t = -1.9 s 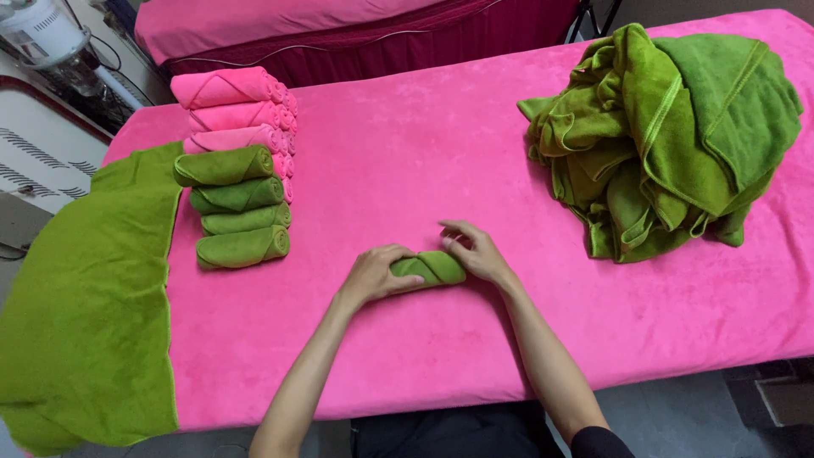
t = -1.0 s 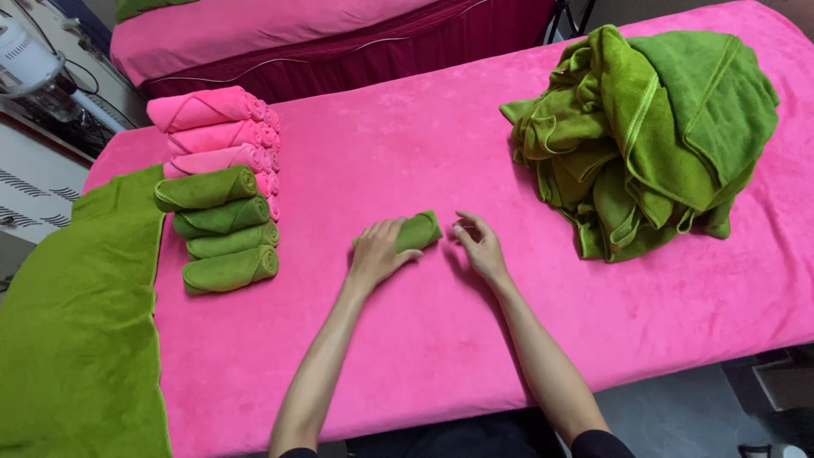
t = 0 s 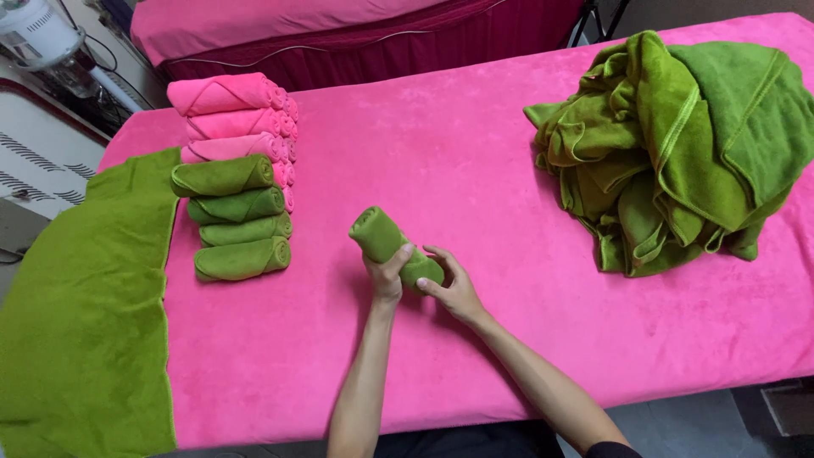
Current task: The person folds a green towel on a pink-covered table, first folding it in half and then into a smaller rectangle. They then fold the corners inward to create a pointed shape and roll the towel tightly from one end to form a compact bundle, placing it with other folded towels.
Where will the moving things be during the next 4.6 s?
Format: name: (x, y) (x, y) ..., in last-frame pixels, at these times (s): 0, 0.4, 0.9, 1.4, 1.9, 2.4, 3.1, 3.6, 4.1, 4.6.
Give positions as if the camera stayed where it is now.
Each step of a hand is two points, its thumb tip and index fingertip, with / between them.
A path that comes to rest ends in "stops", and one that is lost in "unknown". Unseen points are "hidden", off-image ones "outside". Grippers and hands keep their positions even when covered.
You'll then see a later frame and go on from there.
rolled green towel: (396, 251) (418, 260) (427, 269) (410, 263) (404, 255) (415, 244) (356, 243) (391, 255) (407, 258) (428, 267)
left hand: (417, 243)/(395, 232) (445, 269)/(413, 245) (451, 270)/(433, 252) (441, 261)/(415, 252) (407, 264)/(415, 233) (414, 261)/(411, 233) (354, 223)/(354, 223) (408, 243)/(386, 231) (402, 214)/(394, 206) (431, 245)/(417, 216)
right hand: (422, 276)/(426, 243) (443, 258)/(427, 254) (458, 244)/(429, 257) (458, 246)/(426, 255) (478, 261)/(501, 227) (454, 272)/(451, 228) (472, 245)/(470, 223) (438, 287)/(427, 240) (430, 291)/(419, 258) (437, 256)/(427, 238)

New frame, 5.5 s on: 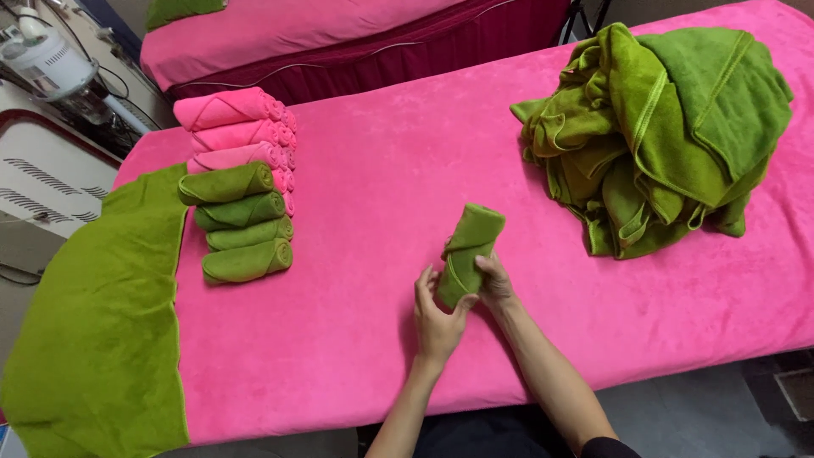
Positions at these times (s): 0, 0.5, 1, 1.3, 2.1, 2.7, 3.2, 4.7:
rolled green towel: (468, 256) (485, 267) (461, 264) (436, 258) (398, 256) (401, 258) (383, 251) (234, 237)
left hand: (478, 298)/(429, 266) (490, 302)/(445, 277) (452, 284)/(423, 263) (427, 252)/(409, 233) (374, 243)/(395, 233) (440, 258)/(402, 242) (398, 243)/(376, 239) (256, 252)/(261, 215)
right hand: (471, 252)/(466, 233) (487, 248)/(462, 233) (482, 246)/(455, 241) (453, 251)/(449, 228) (434, 266)/(421, 245) (447, 252)/(418, 253) (474, 249)/(425, 245) (457, 252)/(435, 234)

